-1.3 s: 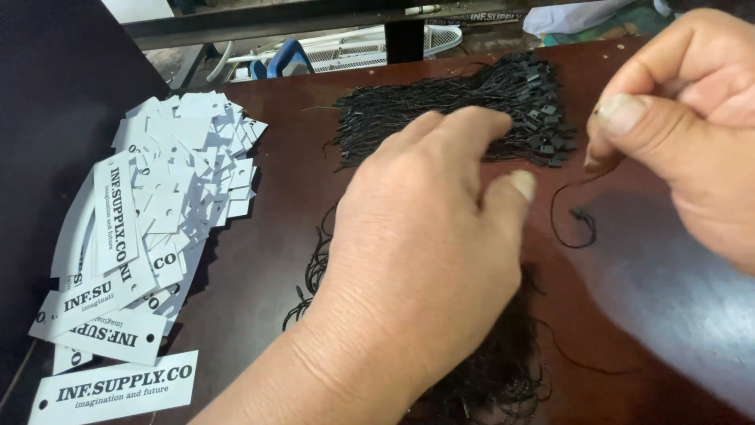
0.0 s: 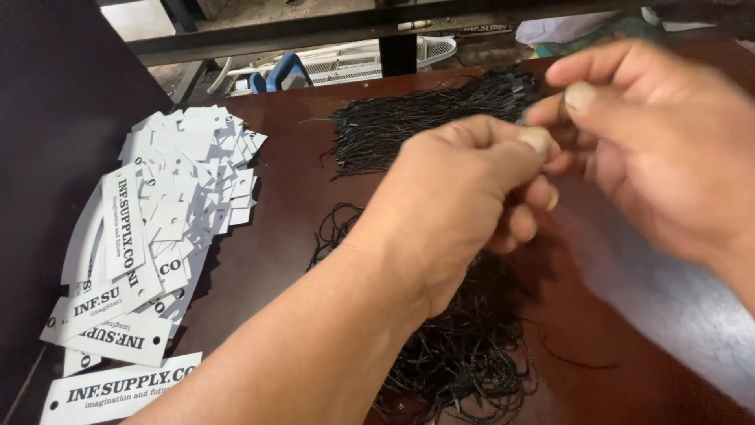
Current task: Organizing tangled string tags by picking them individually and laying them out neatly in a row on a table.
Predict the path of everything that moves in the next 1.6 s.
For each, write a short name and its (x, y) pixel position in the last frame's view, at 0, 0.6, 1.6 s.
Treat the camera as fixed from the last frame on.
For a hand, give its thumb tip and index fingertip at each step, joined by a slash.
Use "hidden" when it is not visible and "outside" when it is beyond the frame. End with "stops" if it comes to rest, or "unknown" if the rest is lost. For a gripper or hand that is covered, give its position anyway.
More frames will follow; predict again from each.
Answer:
black string tag: (554, 128) (469, 166) (455, 91)
left hand: (543, 143)/(546, 163) (366, 128)/(358, 137) (343, 86)/(346, 88)
right hand: (572, 100)/(557, 79) (567, 180)/(545, 179) (563, 54)/(562, 64)

